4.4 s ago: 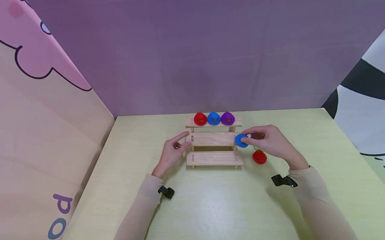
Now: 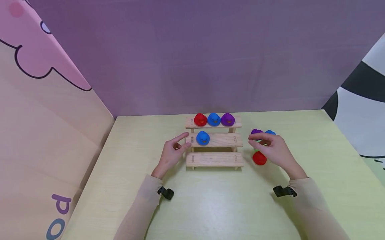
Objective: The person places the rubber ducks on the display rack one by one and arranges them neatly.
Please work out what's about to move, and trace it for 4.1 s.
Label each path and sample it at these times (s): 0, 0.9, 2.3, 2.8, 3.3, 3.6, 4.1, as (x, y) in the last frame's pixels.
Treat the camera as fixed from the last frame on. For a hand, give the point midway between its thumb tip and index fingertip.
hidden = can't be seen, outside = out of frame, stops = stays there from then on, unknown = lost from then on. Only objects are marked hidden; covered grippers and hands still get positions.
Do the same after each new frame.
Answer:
yellow rubber duck: hidden (273, 147) (273, 147) (272, 143) (266, 141) (260, 139) (247, 139)
right hand: (254, 140) (276, 142) (277, 143) (275, 139) (269, 138) (263, 137) (251, 137)

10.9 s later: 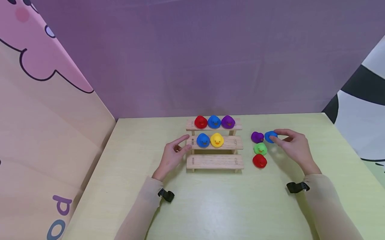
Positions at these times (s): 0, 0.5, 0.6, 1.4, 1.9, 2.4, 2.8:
blue rubber duck: (271, 137) (265, 139) (264, 139) (251, 139) (244, 139) (236, 139) (231, 141)
right hand: (277, 133) (271, 135) (269, 135) (258, 135) (252, 135) (244, 137) (238, 138)

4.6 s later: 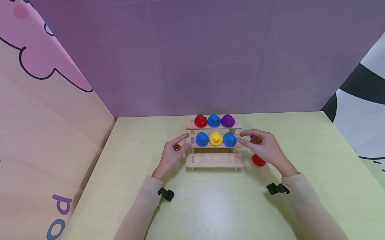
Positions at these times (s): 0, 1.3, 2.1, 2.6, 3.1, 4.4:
red rubber duck: (259, 161) (259, 161) (259, 160) (259, 158) (254, 156) (214, 157)
right hand: (245, 138) (262, 152) (263, 157) (263, 156) (259, 154) (221, 156)

